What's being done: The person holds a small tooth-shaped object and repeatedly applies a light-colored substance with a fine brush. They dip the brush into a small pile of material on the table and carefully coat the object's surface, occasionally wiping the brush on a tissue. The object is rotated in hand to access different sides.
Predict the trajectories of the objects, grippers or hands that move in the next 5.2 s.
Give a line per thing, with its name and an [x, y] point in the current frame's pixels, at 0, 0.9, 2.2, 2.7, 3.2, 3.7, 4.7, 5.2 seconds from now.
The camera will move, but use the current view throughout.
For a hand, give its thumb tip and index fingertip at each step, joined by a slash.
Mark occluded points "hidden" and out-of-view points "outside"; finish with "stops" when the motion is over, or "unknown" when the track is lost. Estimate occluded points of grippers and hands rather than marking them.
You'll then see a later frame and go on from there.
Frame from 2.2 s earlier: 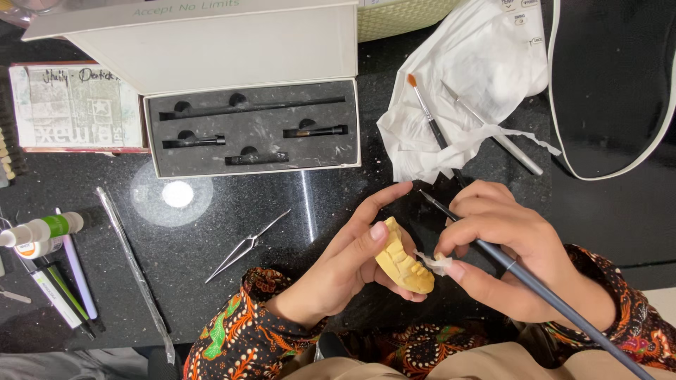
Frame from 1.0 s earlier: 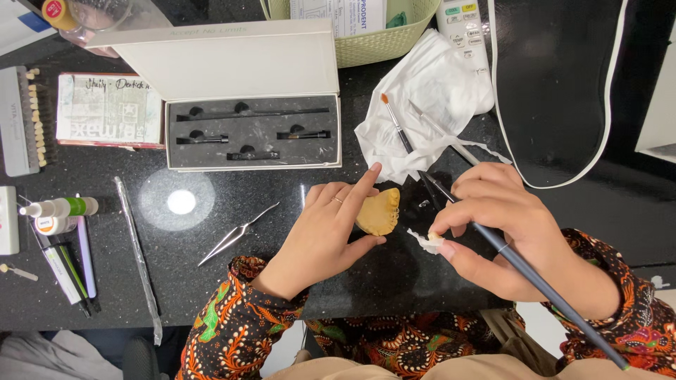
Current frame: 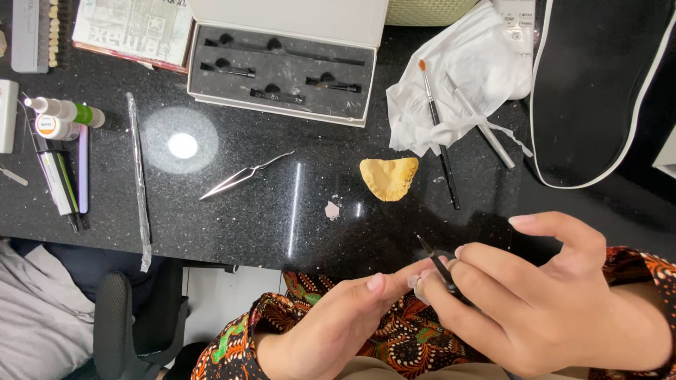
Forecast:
small ivory tooth crown: hidden [448, 300] [438, 278] [437, 278] hidden hidden [439, 291] [437, 303]
fine brush with long blue-grey handle: [454, 285] [540, 329] [565, 303] [564, 309] [511, 342] [490, 326] [528, 326] [558, 363]
small scrap of white tissue: [415, 282] [437, 304] [435, 286] [429, 285] [429, 302] [442, 299] [468, 293] [482, 316]
left hand: [379, 274]/[431, 270] [404, 275]/[412, 251] [416, 292]/[414, 281] [390, 264]/[407, 246] [417, 286]/[431, 248] [425, 307]/[432, 254] [422, 288]/[431, 245] [423, 294]/[438, 262]
right hand: [459, 286]/[435, 281] [459, 307]/[452, 286] [459, 297]/[462, 287] [459, 299]/[456, 289] [452, 313]/[448, 293] [469, 315]/[450, 307] [508, 297]/[480, 319] [502, 320]/[496, 333]

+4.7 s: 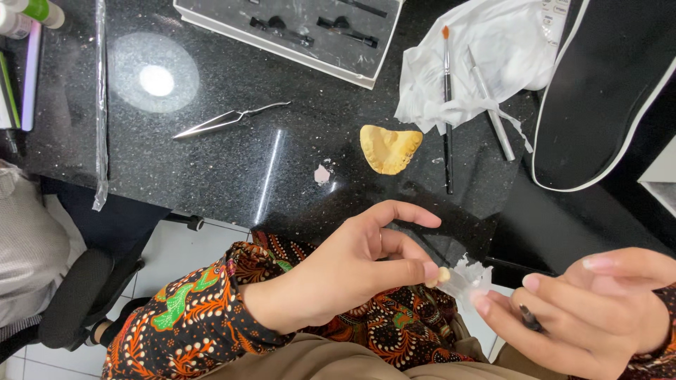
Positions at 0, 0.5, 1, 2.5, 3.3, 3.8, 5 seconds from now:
small ivory tooth crown: [443, 274] [436, 287] [410, 258] [431, 240] [437, 232] [463, 211] [456, 209]
fine brush with long blue-grey handle: [530, 319] [553, 358] [511, 251] [561, 238] [638, 217] [618, 229] [576, 184]
small scrap of white tissue: [468, 281] [477, 306] [459, 221] [514, 213] [483, 193] stops
left hand: [428, 269]/[437, 227] [424, 275]/[438, 245] [401, 251]/[406, 223] [431, 235]/[429, 206] [434, 229]/[429, 200] [460, 211]/[451, 180] [453, 209]/[444, 176]
right hand: [510, 288]/[481, 307] [502, 310]/[489, 324] [496, 227]/[477, 231] [526, 216]/[531, 207] [574, 195]/[550, 159] [556, 217]/[556, 207] [524, 188]/[517, 188]

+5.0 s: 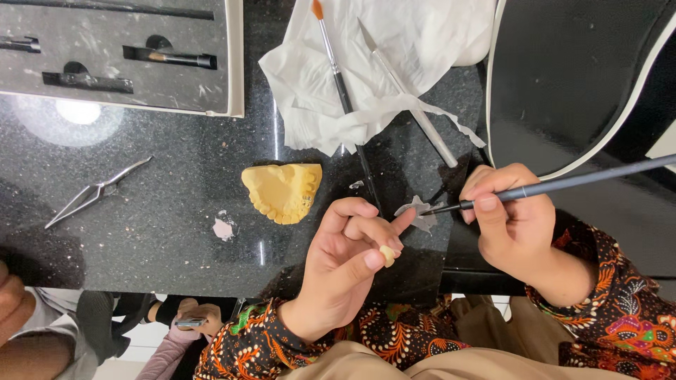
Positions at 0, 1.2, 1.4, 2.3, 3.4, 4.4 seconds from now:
small ivory tooth crown: [387, 254] [388, 259] [393, 261] [387, 313] [393, 308] [392, 310]
fine brush with long blue-grey handle: [549, 187] [561, 178] [601, 197] outside [482, 360] [475, 369]
left hand: [382, 255]/[370, 211] [384, 260]/[376, 221] [382, 261]/[379, 224] [374, 312]/[385, 259] [377, 302]/[391, 256] [376, 301]/[392, 259]
right hand: [482, 199]/[477, 195] [516, 189]/[497, 204] [579, 200]/[538, 215] [479, 377]/[505, 349] outside/[489, 325] outside/[494, 338]

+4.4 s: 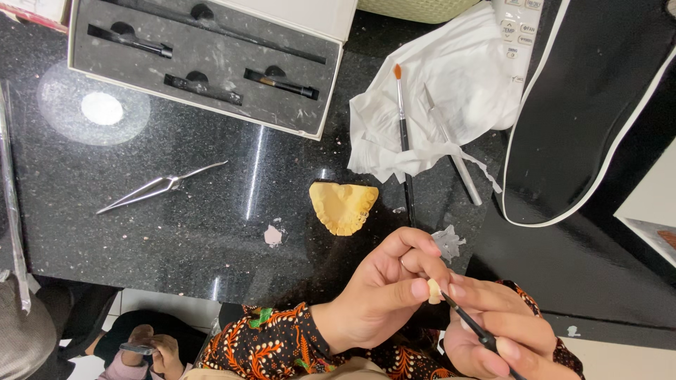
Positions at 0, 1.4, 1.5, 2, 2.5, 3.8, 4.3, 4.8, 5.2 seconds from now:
small ivory tooth crown: [434, 291] [429, 291] [430, 290] [432, 289] [432, 291] [426, 298] [202, 288] [151, 300] [128, 308]
fine brush with long blue-grey handle: [493, 344] [500, 343] [500, 343] [500, 344] [500, 344] [571, 313] [512, 211] outside outside
left hand: [422, 283]/[432, 252] [419, 281]/[430, 251] [419, 282]/[430, 251] [423, 281]/[432, 250] [421, 283]/[431, 250] [414, 291]/[421, 266] [185, 303]/[198, 257] [129, 314]/[142, 270] [102, 320]/[116, 274]
right hand: [497, 353]/[505, 321] [509, 356]/[517, 326] [515, 369]/[520, 335] [513, 364]/[523, 333] [515, 371]/[521, 334] [553, 306]/[552, 289] [549, 222]/[530, 233] outside outside

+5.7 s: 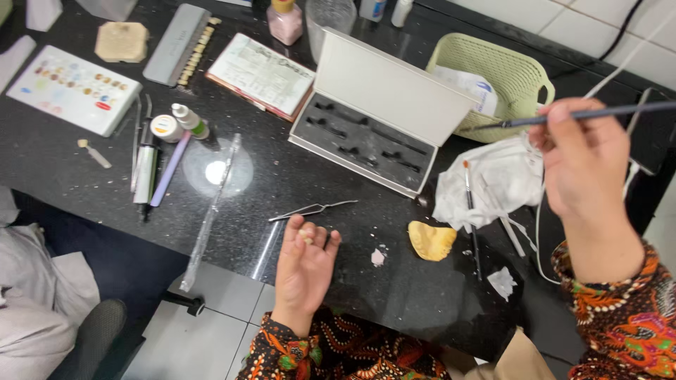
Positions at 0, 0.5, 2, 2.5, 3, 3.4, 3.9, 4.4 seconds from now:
small ivory tooth crown: [305, 235] [314, 243] [477, 316] [469, 307] [499, 321] [502, 320] stops
fine brush with long blue-grey handle: [576, 115] [535, 210] [562, 205] [563, 197] [608, 284] [605, 294] stops
left hand: [301, 239]/[300, 222] [309, 245]/[305, 227] [475, 310]/[469, 286] [465, 302]/[462, 281] [490, 314]/[488, 291] stops
right hand: [558, 111]/[553, 117] [515, 209]/[517, 200] [512, 202]/[519, 200] [511, 195]/[517, 196] [602, 287]/[578, 278] [607, 298]/[582, 277] stops

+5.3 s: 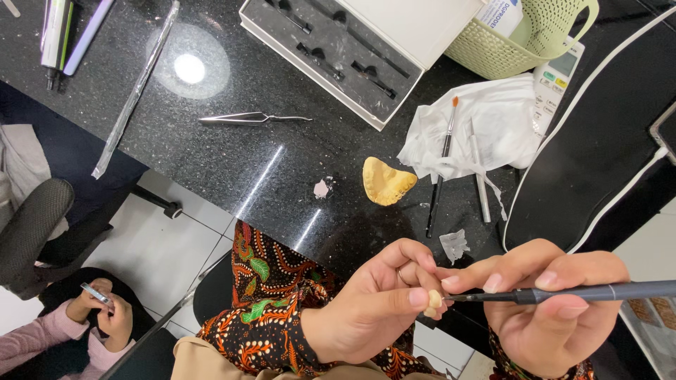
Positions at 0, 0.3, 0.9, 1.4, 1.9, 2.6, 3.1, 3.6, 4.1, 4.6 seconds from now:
small ivory tooth crown: [433, 302] [432, 302] [432, 301] [432, 301] [420, 293] [248, 160] [252, 163] [252, 164] [253, 164] [298, 193]
fine brush with long blue-grey handle: [570, 294] [572, 295] [576, 296] [577, 301] [568, 276] [395, 248] [385, 246] [384, 244] [383, 243] [436, 228]
left hand: [421, 292]/[428, 266] [419, 292]/[427, 266] [420, 290]/[428, 264] [419, 290]/[427, 265] [410, 284]/[415, 259] [240, 161]/[243, 144] [241, 161]/[249, 148] unknown
right hand: [579, 300]/[551, 269] [577, 302]/[549, 270] [577, 303]/[550, 271] [573, 305]/[547, 273] [574, 287]/[545, 263] [357, 226]/[360, 215] [352, 221]/[356, 212] [349, 219]/[352, 209] [349, 218]/[351, 210] [401, 221]/[406, 210]

